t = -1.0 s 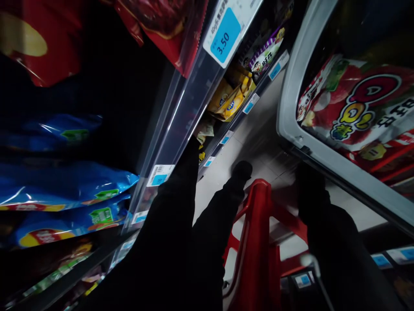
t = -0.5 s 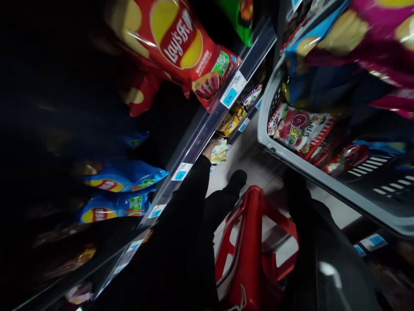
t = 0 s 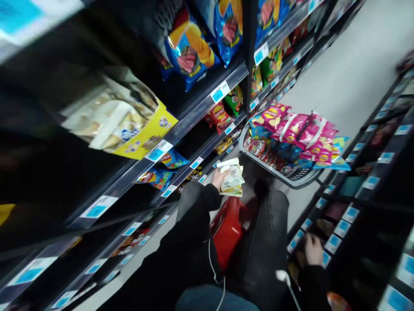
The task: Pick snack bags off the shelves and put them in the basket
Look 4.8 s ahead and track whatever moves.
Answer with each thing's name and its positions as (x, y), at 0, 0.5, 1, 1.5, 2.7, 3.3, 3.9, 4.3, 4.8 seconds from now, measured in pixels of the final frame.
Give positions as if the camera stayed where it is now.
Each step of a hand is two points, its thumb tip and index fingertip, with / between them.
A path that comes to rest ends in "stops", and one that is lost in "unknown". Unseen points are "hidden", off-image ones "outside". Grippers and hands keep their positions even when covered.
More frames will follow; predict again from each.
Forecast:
small white and yellow snack bag: (231, 175) (175, 301) (150, 261) (186, 245) (205, 267) (199, 300) outside outside outside
small white and yellow snack bag: (232, 188) outside outside (76, 177) (18, 209) stops
left hand: (230, 169)/(226, 167) (152, 307)/(158, 276) outside/(138, 264) (49, 168)/(31, 169) (183, 273)/(186, 249) (165, 310)/(173, 297) outside outside outside

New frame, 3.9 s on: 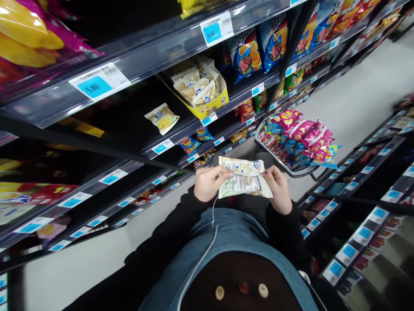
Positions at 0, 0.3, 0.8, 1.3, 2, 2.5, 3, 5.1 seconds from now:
small white and yellow snack bag: (243, 178) (246, 181) (245, 184) (240, 181) (242, 173) (234, 198) (246, 169) (267, 139)
left hand: (233, 172)/(231, 177) (233, 171)/(226, 179) (226, 176)/(226, 177) (222, 170)/(226, 171) (231, 191)/(227, 188) (233, 190)/(247, 187) (239, 181)/(232, 170) unknown
right hand: (266, 171)/(266, 179) (273, 176)/(272, 184) (270, 179)/(278, 171) (263, 175)/(263, 167) (253, 161)/(251, 159) (249, 161)/(245, 156) (254, 165)/(256, 160) (272, 157)/(272, 159)

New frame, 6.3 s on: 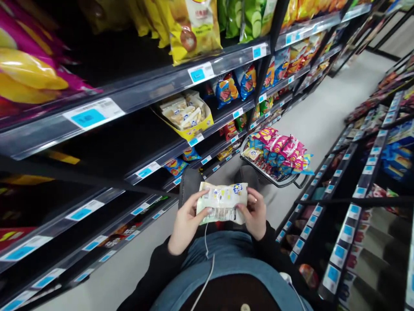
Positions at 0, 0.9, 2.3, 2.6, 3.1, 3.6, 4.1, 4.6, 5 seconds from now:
small white and yellow snack bag: (222, 203) (217, 193) (213, 203) (213, 203) (214, 204) (213, 209) (215, 210) (217, 215) (215, 212)
left hand: (211, 209)/(208, 192) (201, 200)/(206, 194) (204, 192)/(196, 205) (209, 206)/(207, 198) (211, 204)/(210, 205) (205, 199)/(201, 214) (204, 199)/(195, 192) (210, 215)/(202, 209) (207, 219)/(201, 197)
right hand: (236, 206)/(243, 187) (240, 200)/(238, 190) (249, 198)/(248, 201) (250, 195)/(247, 200) (241, 199)/(241, 197) (243, 198)/(250, 207) (241, 198)/(247, 192) (245, 199)/(250, 197) (232, 193)/(234, 188)

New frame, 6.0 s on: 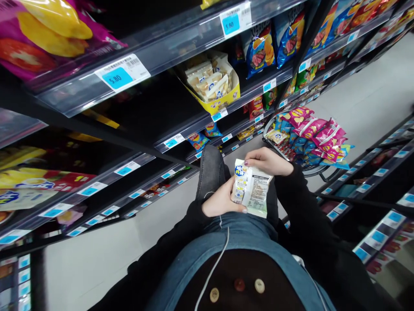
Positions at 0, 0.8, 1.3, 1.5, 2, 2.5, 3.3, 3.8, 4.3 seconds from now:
small white and yellow snack bag: (276, 136) (276, 136) (276, 136) (276, 136) (276, 136) (275, 133) (315, 161) hidden hidden
small white and yellow snack bag: (251, 187) (257, 175) (315, 169) (312, 167) hidden hidden hidden hidden hidden
left hand: (249, 214)/(246, 175) (250, 182)/(246, 166) (220, 170)/(210, 161) (213, 169)/(197, 164) (213, 167)/(195, 164) (213, 167)/(196, 163) (212, 168)/(194, 165) (211, 170)/(195, 166) (217, 85)/(202, 89)
right hand: (243, 163)/(248, 169) (276, 171)/(267, 156) (324, 172)/(320, 177) (321, 170)/(319, 172) (304, 162)/(308, 163) (278, 138)/(279, 142) (310, 163)/(309, 166) (295, 159)/(297, 161) (279, 172)/(275, 172)

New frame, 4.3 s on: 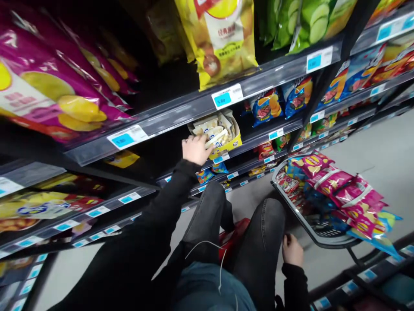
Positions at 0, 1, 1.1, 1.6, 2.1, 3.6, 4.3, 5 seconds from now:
small white and yellow snack bag: (212, 138) (222, 231) (226, 230) (229, 221) (230, 221) (226, 225) (225, 224) (227, 234)
left hand: (215, 141)/(205, 141) (209, 222)/(214, 218) (211, 218)/(218, 208) (221, 224)/(225, 213) (223, 227)/(223, 218) (220, 228)/(221, 223) (217, 223)/(218, 215) (221, 243)/(228, 223)
right hand: (285, 235)/(282, 233) (228, 229)/(233, 211) (231, 229)/(237, 213) (235, 230)/(240, 212) (237, 225)/(242, 220) (236, 228)/(240, 229) (236, 228)/(237, 226) (239, 231)/(242, 214)

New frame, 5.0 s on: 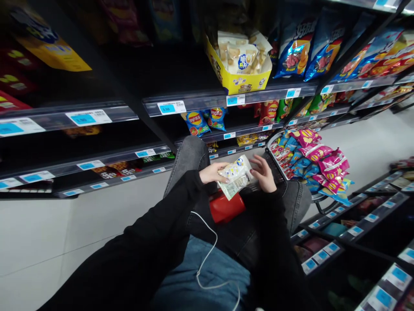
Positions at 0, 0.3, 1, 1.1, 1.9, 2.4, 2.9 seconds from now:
small white and yellow snack bag: (235, 176) (239, 162) (236, 163) (236, 163) (237, 169) (236, 170) (240, 172)
left hand: (229, 183)/(234, 167) (231, 169)/(225, 146) (224, 161)/(225, 160) (225, 161)/(224, 161) (229, 163)/(223, 163) (228, 163)/(223, 167) (233, 173)/(231, 169)
right hand: (251, 171)/(254, 157) (250, 167)/(252, 159) (249, 168)/(249, 165) (250, 167)/(249, 166) (250, 167)/(256, 172) (250, 168)/(257, 163) (253, 166)/(253, 166)

